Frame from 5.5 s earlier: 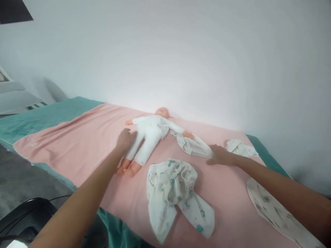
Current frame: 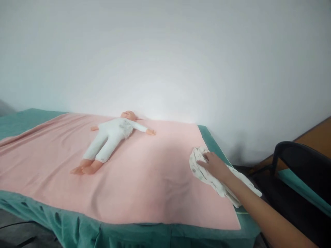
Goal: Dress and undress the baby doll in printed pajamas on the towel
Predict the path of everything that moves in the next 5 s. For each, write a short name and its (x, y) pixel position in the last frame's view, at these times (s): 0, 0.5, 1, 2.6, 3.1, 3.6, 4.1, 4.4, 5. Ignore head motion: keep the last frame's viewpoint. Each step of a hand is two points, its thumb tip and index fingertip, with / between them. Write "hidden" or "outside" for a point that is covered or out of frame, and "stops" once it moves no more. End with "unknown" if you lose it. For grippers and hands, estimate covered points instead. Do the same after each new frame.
cream pajama top with gray print: (207, 169) (205, 165) (148, 171) (146, 176) (161, 160) (165, 158) (164, 158) (160, 159) (181, 162)
cream pajama pants with gray print: (241, 185) (241, 185) (241, 185) (167, 160) (179, 166) (203, 163) (217, 161) stops
right hand: (199, 160)/(203, 159) (201, 145)/(207, 150) (168, 159)/(167, 155) (148, 181)/(150, 149) (180, 152)/(175, 145) unknown

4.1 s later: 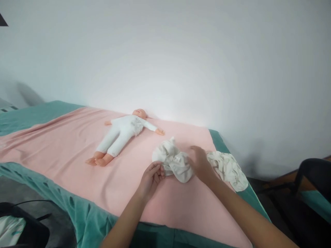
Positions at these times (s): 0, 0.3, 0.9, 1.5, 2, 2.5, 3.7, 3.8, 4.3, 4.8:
cream pajama top with gray print: (172, 160) (168, 161) (191, 167) (172, 174) (172, 173) (175, 158) (170, 170) (170, 168) (174, 155) (174, 154)
left hand: (160, 165)/(161, 163) (159, 165)/(160, 163) (160, 140)/(168, 141) (146, 162)/(143, 151) (171, 155)/(175, 153) (146, 134)/(150, 128) (162, 150)/(163, 148) (164, 149)/(164, 143) (168, 140)/(168, 133) (167, 139)/(166, 133)
right hand: (190, 155)/(191, 147) (168, 148)/(169, 147) (184, 144)/(183, 146) (190, 190)/(191, 182) (180, 163)/(181, 163) (199, 139)/(201, 140) unknown

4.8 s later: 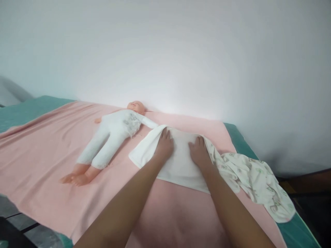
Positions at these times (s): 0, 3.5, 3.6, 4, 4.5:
cream pajama pants with gray print: (259, 183) hidden (247, 169) (250, 169) (257, 180)
left hand: (172, 139)/(169, 131) (178, 155)/(176, 145) (177, 155)/(176, 145) (177, 155)/(176, 145) (165, 161)/(171, 159)

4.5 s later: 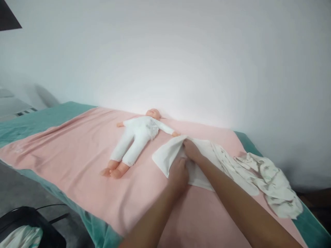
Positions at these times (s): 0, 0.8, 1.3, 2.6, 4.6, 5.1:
baby doll with white cloth body: (139, 134) (139, 134) (139, 134) (139, 134) (123, 141) (191, 149)
cream pajama top with gray print: (199, 164) (202, 163) (203, 166) (194, 164) (224, 176) (224, 176)
left hand: (185, 163)/(190, 161) (181, 165)/(185, 169) (179, 168)/(183, 170) (178, 166)/(184, 167) (110, 140)/(123, 142) (181, 142)/(180, 137)
right hand: (186, 144)/(180, 140) (180, 165)/(177, 152) (187, 188)/(178, 171) (199, 146)/(207, 141) (132, 116)/(139, 118) (190, 121)/(193, 122)

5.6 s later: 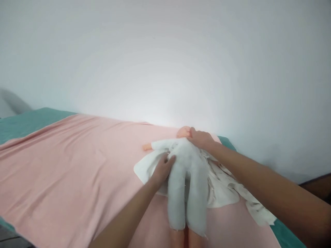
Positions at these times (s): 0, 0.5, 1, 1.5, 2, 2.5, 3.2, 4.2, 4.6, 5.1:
baby doll with white cloth body: (186, 165) (187, 165) (197, 168) (197, 167) (198, 169) (196, 169) (192, 167) (182, 165) (177, 163) (178, 162)
cream pajama top with gray print: (209, 185) (161, 178) (169, 177) (168, 179) (169, 176) (167, 175) (165, 172) (170, 149) (169, 148) (168, 146)
right hand: (185, 136)/(189, 133) (158, 146)/(160, 142) (165, 149)/(170, 147) (165, 154)/(170, 150) (175, 143)/(174, 138) (212, 151)/(212, 151) (205, 149)/(205, 146) (194, 152)/(196, 145) (192, 151)/(195, 145) (192, 149)/(195, 144)

